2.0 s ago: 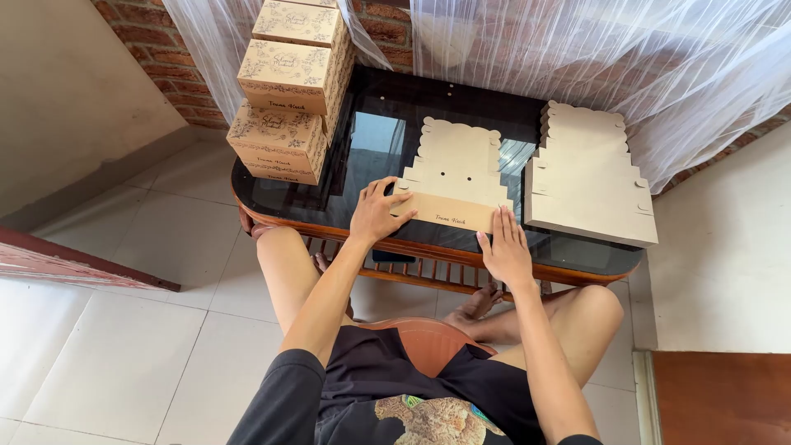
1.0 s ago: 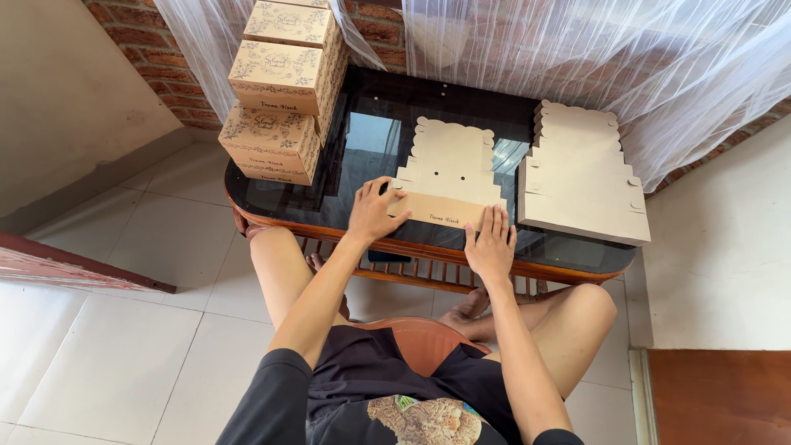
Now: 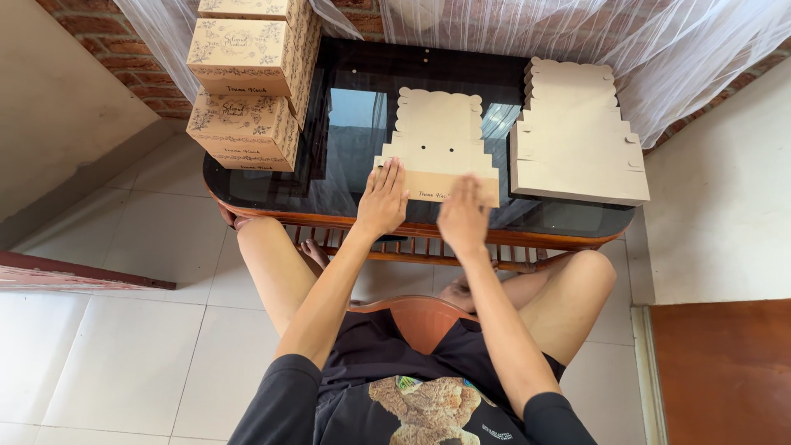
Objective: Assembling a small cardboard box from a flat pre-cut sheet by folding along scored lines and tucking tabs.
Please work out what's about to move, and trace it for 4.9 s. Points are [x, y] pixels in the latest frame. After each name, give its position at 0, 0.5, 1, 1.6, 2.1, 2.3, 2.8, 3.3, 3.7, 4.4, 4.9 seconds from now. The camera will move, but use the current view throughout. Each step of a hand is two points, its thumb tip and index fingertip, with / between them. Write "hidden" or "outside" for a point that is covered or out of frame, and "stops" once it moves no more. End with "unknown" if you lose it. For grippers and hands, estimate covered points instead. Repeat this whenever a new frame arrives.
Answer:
pre-cut kraft cardboard box sheet: [436, 148] [436, 149] [437, 148] [437, 154] [436, 159] [437, 159] [436, 162] [434, 156] [437, 162] stops
left hand: [407, 193]/[403, 167] [405, 192]/[401, 166] [410, 193]/[404, 166] [405, 179]/[393, 169] [407, 206]/[392, 176] [416, 211]/[404, 181] [411, 240]/[421, 198] [417, 203]/[427, 176] [419, 215]/[418, 200] [422, 182]/[421, 141] [431, 190]/[438, 166]
right hand: [447, 199]/[458, 179] [439, 203]/[456, 182] [459, 206]/[463, 167] [466, 221]/[461, 213] [450, 230]/[461, 215] [445, 234]/[460, 206] [466, 227]/[463, 209] [461, 200]/[474, 166] [463, 216]/[469, 196] [475, 173]/[486, 153] [425, 182]/[438, 163]

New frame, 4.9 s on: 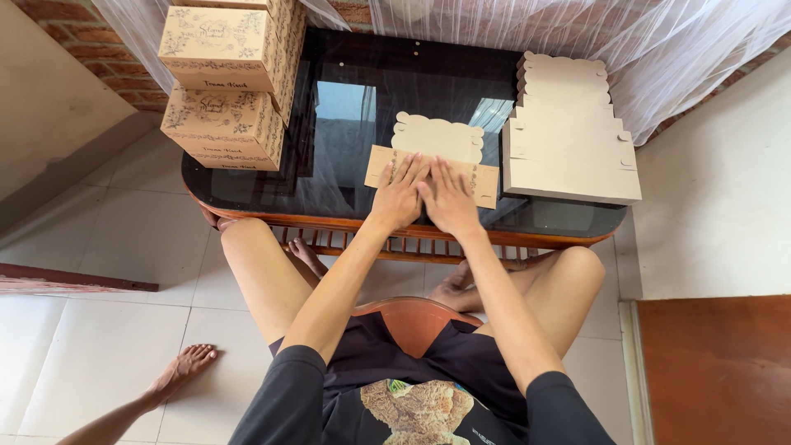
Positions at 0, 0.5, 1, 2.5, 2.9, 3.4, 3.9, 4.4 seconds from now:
left hand: [422, 191]/[429, 166] [453, 196]/[457, 171] [385, 178]/[378, 151] [408, 167]/[408, 160] [427, 184]/[426, 171] stops
right hand: [416, 183]/[430, 163] [463, 185]/[475, 164] [461, 184]/[475, 163] [447, 226]/[436, 203] [442, 148]/[447, 113] [440, 146]/[449, 103] [447, 134]/[452, 111] [436, 141]/[457, 119]

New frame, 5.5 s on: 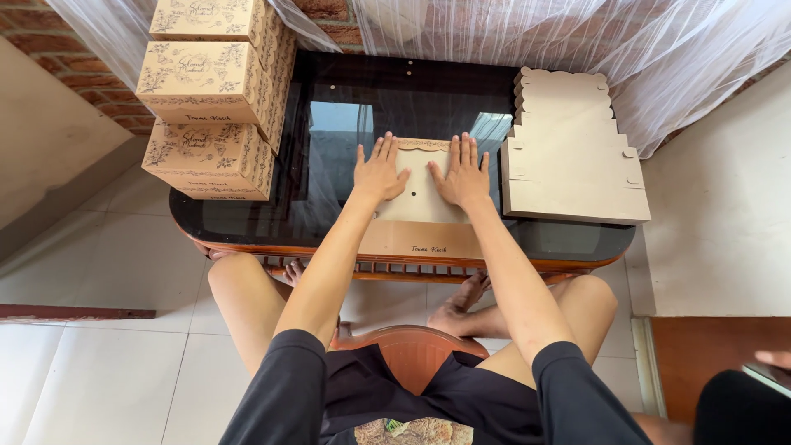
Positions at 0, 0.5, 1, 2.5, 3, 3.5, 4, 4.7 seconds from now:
pre-cut kraft cardboard box sheet: [425, 198] [428, 207] [429, 205] [426, 202] [420, 205] [427, 204] [420, 205] [415, 180]
left hand: [409, 169]/[394, 141] [410, 202]/[389, 176] [410, 214]/[392, 178] [412, 202]/[411, 196] [412, 199]/[409, 192] [417, 202]/[421, 172] [417, 211]/[390, 167] [435, 150]/[413, 163]
right hand: [429, 162]/[455, 141] [438, 146]/[456, 139] [426, 151]/[440, 145] [427, 193]/[434, 194] [417, 191]/[414, 176] [449, 193]/[462, 170] [447, 195]/[463, 173] [438, 235]/[448, 201]

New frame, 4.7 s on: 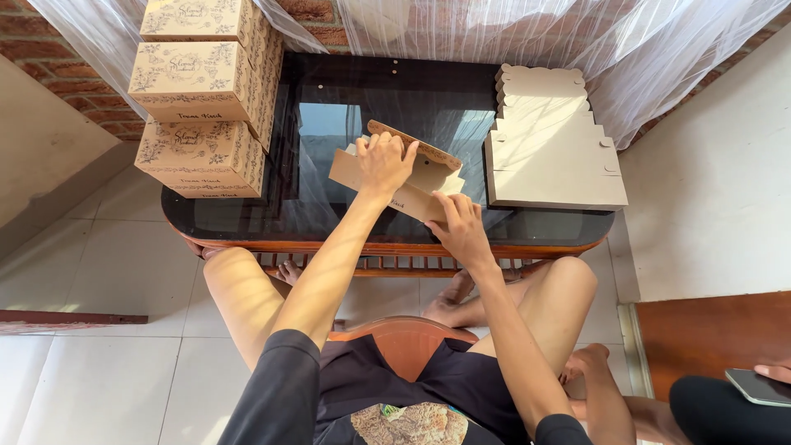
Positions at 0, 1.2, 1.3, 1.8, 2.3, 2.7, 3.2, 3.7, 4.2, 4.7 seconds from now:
pre-cut kraft cardboard box sheet: [402, 173] [398, 181] [397, 181] [394, 182] stops
left hand: [420, 144]/[399, 157] [423, 164]/[400, 125] [423, 164]/[400, 126] [415, 169]/[408, 149] [418, 179]/[408, 156] [417, 179]/[409, 158] [419, 180]/[414, 162] [419, 169]/[416, 159] [429, 196]/[432, 190] [427, 191]/[423, 190]
right hand: [426, 226]/[434, 192] [455, 233]/[478, 215] [447, 229]/[480, 213] [444, 223]/[471, 209] [436, 233]/[463, 222] [447, 226]/[472, 214] [455, 211]/[470, 198] [422, 235]/[420, 215] [426, 237]/[433, 218] [430, 211]/[430, 186]

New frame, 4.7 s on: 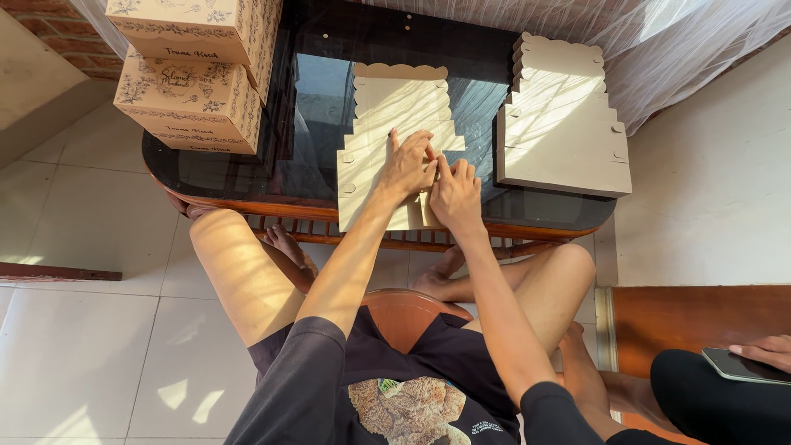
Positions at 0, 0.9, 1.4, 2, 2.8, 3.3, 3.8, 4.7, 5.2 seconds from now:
left hand: [437, 163]/[432, 161] [435, 163]/[439, 154] [436, 163]/[439, 154] [428, 154]/[434, 148] [435, 148]/[432, 125] [429, 151]/[433, 138] stops
right hand: [438, 184]/[441, 157] [432, 240]/[446, 209] [422, 221]/[446, 194] [442, 190]/[456, 178] [449, 116]/[454, 124] [438, 151]/[438, 131] [436, 161]/[437, 148] [434, 109]/[432, 100] [433, 111]/[435, 79]

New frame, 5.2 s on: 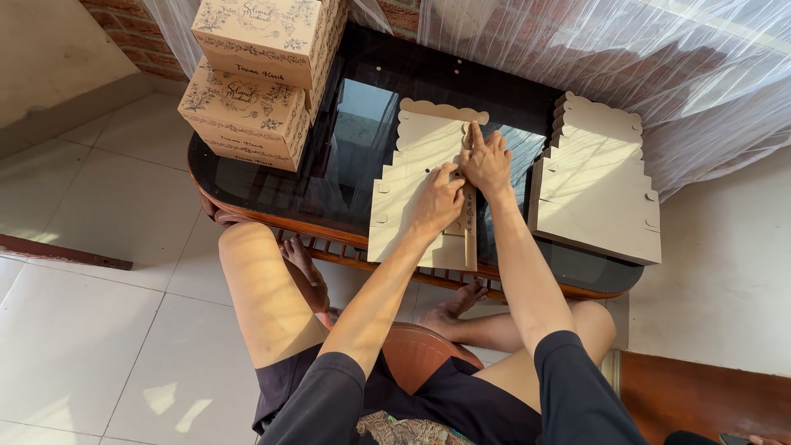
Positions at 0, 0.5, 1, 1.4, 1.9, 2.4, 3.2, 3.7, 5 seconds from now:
pre-cut kraft cardboard box sheet: [430, 185] [430, 185] [429, 184] [429, 185] [428, 183] [429, 183] [447, 180] stops
left hand: [460, 192]/[464, 183] [456, 192]/[460, 186] [456, 192]/[460, 186] [461, 191]/[463, 183] [436, 166]/[437, 152] [432, 156]/[434, 149] [406, 191]/[387, 183] [396, 196]/[392, 191] [420, 217]/[419, 178]
right hand: [470, 154]/[476, 124] [472, 141]/[492, 113] [469, 149]/[475, 117] [465, 147]/[473, 119] [466, 194]/[463, 173] [440, 193]/[461, 166] [431, 195]/[470, 170] [424, 201]/[470, 171] [434, 195]/[468, 171]

